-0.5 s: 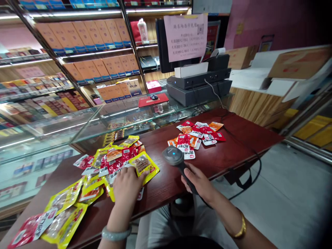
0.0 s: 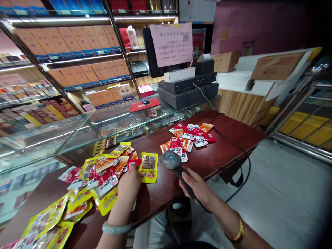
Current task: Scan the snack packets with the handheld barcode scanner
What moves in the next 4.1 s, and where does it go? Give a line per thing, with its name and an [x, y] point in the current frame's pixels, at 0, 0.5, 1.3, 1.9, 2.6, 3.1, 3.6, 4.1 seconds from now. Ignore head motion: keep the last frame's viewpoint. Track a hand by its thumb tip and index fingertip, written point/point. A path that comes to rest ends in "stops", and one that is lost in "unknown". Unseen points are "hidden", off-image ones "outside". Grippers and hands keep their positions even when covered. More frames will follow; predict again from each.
handheld barcode scanner: [174, 165] [176, 163] [186, 151] [183, 154] [174, 160] [179, 152] [189, 143] [164, 164]
small yellow snack packet: [148, 167] [152, 159] [170, 142] [188, 136] stops
small red snack packet: hidden hidden hidden hidden [152, 157] [163, 146] [174, 142] [173, 147]
left hand: [142, 172]/[137, 170] [146, 164]/[144, 164] [168, 143]/[164, 145] [151, 163]/[146, 157] [150, 163]/[144, 162] [165, 149]/[157, 150] [178, 146]/[175, 140] [128, 191]/[121, 187]
right hand: [182, 172]/[175, 170] [186, 170]/[179, 173] [196, 159]/[189, 163] [191, 162]/[186, 166] [182, 168]/[175, 167] [188, 158]/[182, 161] [194, 150]/[194, 159] [170, 171]/[167, 171]

